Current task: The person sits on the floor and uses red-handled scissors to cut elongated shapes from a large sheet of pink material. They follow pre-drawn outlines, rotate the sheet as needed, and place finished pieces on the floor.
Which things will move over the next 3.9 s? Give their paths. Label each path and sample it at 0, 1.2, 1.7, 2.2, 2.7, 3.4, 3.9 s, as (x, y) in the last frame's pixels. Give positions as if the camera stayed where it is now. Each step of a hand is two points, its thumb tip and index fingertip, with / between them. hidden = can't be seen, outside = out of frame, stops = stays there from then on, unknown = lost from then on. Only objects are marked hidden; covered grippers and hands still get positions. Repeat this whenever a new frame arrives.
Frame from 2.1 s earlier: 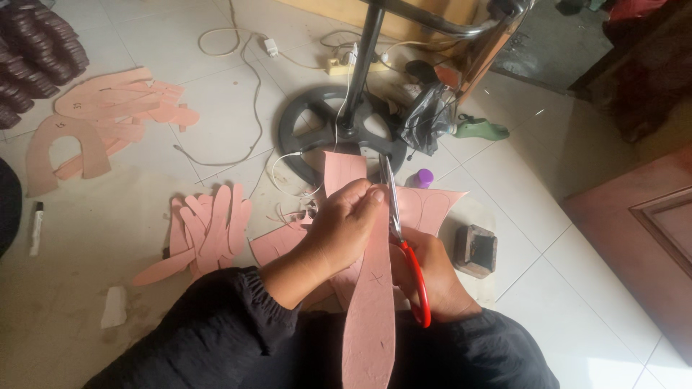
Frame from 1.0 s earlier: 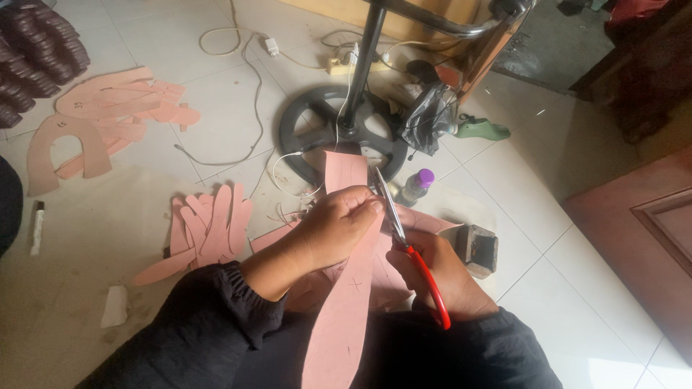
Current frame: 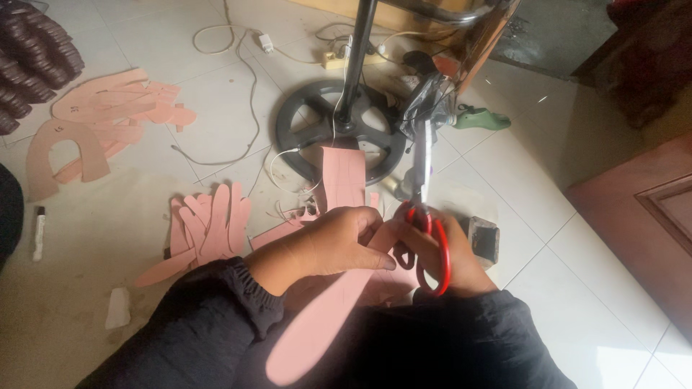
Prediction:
red-handled scissors: (421, 211) (498, 194) (491, 204) (496, 206) (470, 205) (402, 197) (439, 194)
elongated pink cutout strip: (330, 303) (218, 218) stops
pink sheet with two drawn outlines: hidden (352, 243) (352, 243) (354, 243) (362, 244) (397, 161) (395, 154)
left hand: (391, 267)/(386, 244) (220, 208)/(189, 197) (315, 245)/(314, 238) (352, 292)/(335, 249) (358, 284)/(335, 255) (368, 231)/(347, 166) (362, 215)/(365, 215)
right hand: (402, 222)/(396, 232) (478, 189)/(461, 194) (450, 224)/(445, 212) (469, 203)/(449, 221) (447, 204)/(439, 218) (373, 203)/(368, 207) (403, 201)/(396, 203)

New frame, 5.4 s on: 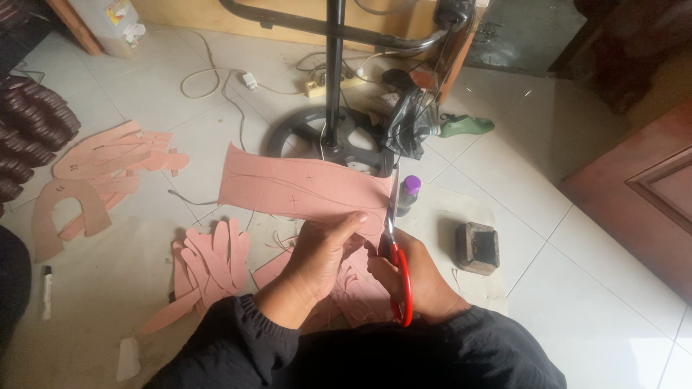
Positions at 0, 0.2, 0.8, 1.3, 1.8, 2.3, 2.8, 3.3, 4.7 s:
pink sheet with two drawn outlines: (306, 189) (304, 193) (293, 193) (300, 190) (292, 188) (291, 183) (300, 176) (302, 172) (316, 175)
left hand: (360, 216)/(364, 214) (363, 217)/(370, 215) (360, 217)/(369, 216) (362, 219)/(374, 220) (362, 220)/(371, 218) (356, 221)/(362, 223) (359, 225)/(366, 217) (354, 231)/(363, 216) (344, 235)/(353, 222)
right hand: (372, 263)/(379, 259) (377, 256)/(378, 259) (391, 259)/(392, 267) (389, 262)/(386, 259) (392, 261)/(393, 261) (394, 261)/(397, 266) (396, 266)/(397, 266) (392, 272)/(396, 268) (382, 268)/(387, 275)

